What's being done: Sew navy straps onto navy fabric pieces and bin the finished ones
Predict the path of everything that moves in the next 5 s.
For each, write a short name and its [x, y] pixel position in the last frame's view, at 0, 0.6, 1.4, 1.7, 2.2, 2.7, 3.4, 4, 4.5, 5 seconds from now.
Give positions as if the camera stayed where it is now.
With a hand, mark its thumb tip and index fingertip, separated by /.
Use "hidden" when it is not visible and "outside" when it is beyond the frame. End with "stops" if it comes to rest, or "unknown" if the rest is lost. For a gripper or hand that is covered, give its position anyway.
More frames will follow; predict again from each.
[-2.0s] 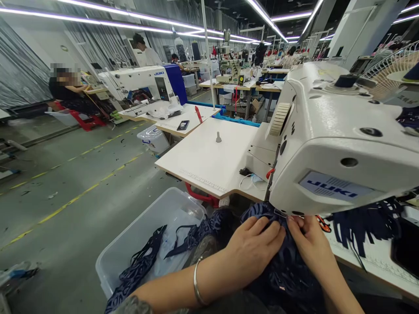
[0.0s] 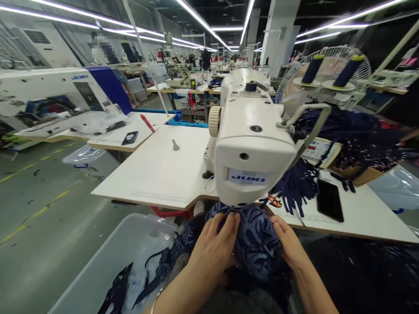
navy patterned bra piece: [252, 240] [253, 268] [250, 258] [244, 259] [248, 261] [248, 256] [246, 258] [247, 257] [250, 255] [249, 254]
navy strap: hidden [275, 194] [245, 210] [242, 212] [244, 211] [244, 211] [242, 211] [243, 212] hidden hidden
left hand: [243, 257]/[238, 217] [246, 243]/[237, 259] [245, 238]/[243, 229] [232, 231]/[235, 225] [240, 240]/[242, 227] [239, 242]/[243, 228] [240, 241]/[241, 224] [241, 239]/[242, 223] [245, 236]/[241, 218] [245, 233]/[240, 216]
right hand: [273, 221]/[270, 227] [289, 211]/[287, 212] [247, 206]/[251, 212] [243, 211]/[251, 216] [243, 211]/[247, 213] [243, 210]/[248, 212] [243, 207]/[244, 206] [243, 207]/[244, 208] [243, 202]/[241, 199] [241, 198]/[237, 192]

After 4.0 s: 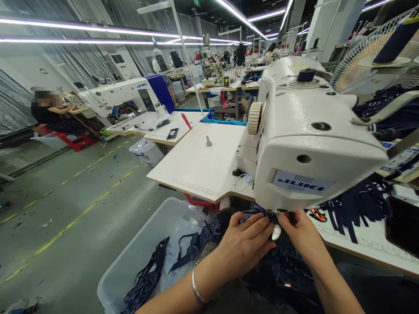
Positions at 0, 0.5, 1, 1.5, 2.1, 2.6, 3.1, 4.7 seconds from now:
navy patterned bra piece: [280, 265] [284, 264] [283, 263] [281, 264] [278, 267] [280, 268] [281, 268] [270, 274]
left hand: [275, 244]/[276, 228] [279, 242]/[275, 222] [279, 239]/[274, 220] [277, 238]/[273, 219] [272, 240]/[272, 221] [275, 241]/[274, 220] [275, 238]/[274, 219] [274, 257]/[259, 251]
right hand: [278, 211]/[278, 212] [277, 205]/[274, 201] [275, 200]/[271, 194] stops

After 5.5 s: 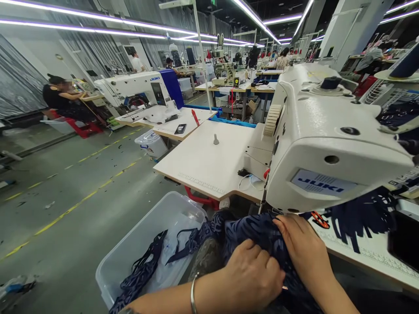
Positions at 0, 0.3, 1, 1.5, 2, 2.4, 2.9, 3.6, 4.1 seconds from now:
navy patterned bra piece: [265, 242] [282, 263] [286, 262] [298, 257] [299, 257] [285, 255] [279, 262] stops
left hand: [285, 274]/[272, 271] [274, 242]/[284, 228] [280, 238]/[285, 222] [302, 268]/[281, 220] [292, 268]/[286, 222] [239, 217]/[245, 200] [264, 237]/[280, 230] [263, 232]/[276, 225] [264, 232]/[276, 225]
right hand: [277, 224]/[278, 221] [285, 218]/[288, 218] [288, 217]/[289, 214] [337, 252]/[340, 250] [354, 253]/[359, 264] [305, 227]/[304, 222] [292, 226]/[288, 215] [286, 219]/[280, 218] [286, 218]/[281, 217]

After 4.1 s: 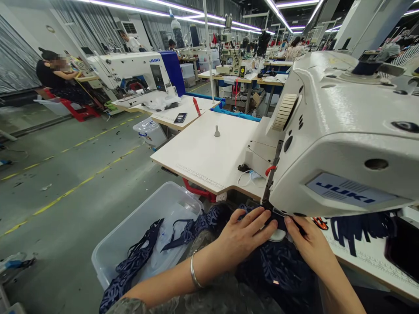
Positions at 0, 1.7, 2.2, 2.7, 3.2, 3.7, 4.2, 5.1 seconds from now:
navy patterned bra piece: [278, 263] [271, 268] [270, 274] [268, 282] [261, 288] [264, 285] [266, 284] [264, 279]
navy strap: hidden [224, 239] [181, 220] [221, 217] [266, 241] [267, 238] [272, 237] [270, 250]
left hand: [262, 232]/[275, 225] [221, 236]/[216, 239] [168, 210]/[171, 209] [218, 201]/[220, 203] [263, 244]/[258, 255] [265, 250]/[262, 252] [264, 246]/[266, 240] [259, 246]/[259, 243]

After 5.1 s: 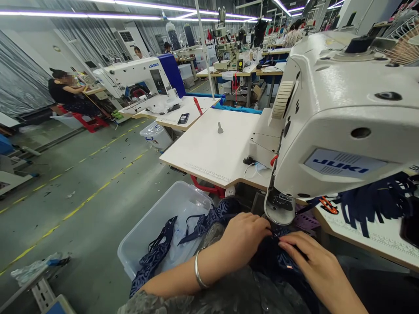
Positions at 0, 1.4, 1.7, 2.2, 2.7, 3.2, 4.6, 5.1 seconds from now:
navy patterned bra piece: [275, 260] [288, 274] [290, 274] [282, 248] [291, 251] [294, 251] [293, 249] [290, 251]
navy strap: [278, 233] [312, 257] [310, 246] [303, 204] [297, 200] [289, 204] stops
left hand: [268, 230]/[268, 227] [288, 252]/[282, 244] [295, 252]/[283, 247] [281, 219]/[288, 211] [276, 228]/[289, 221] [286, 225]/[286, 208] [287, 223]/[287, 205] [286, 224]/[282, 204]
right hand: [284, 245]/[279, 242] [291, 250]/[293, 250] [294, 243]/[293, 241] [287, 208]/[290, 203] [293, 202]/[292, 198] [291, 193]/[285, 187] [290, 190]/[284, 183] [289, 192]/[284, 187]

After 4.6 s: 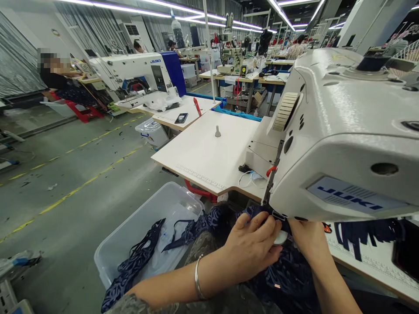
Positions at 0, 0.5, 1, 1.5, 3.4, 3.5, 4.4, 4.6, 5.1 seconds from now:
navy patterned bra piece: [285, 274] [280, 276] [283, 276] [282, 280] [249, 263] [252, 266] [260, 265] [261, 276] [276, 275]
navy strap: [283, 221] [281, 221] [283, 221] [308, 237] hidden hidden hidden hidden hidden
left hand: [280, 245]/[281, 224] [279, 246]/[276, 222] [282, 247]/[282, 224] [285, 248]/[280, 230] [198, 215]/[195, 208] unknown
right hand: [286, 206]/[279, 198] [284, 208]/[279, 202] [284, 209]/[279, 201] [299, 240]/[296, 234] [286, 246]/[283, 245] [275, 247]/[277, 245] [271, 267]/[269, 246] [258, 268]/[252, 249] [288, 242]/[287, 248]

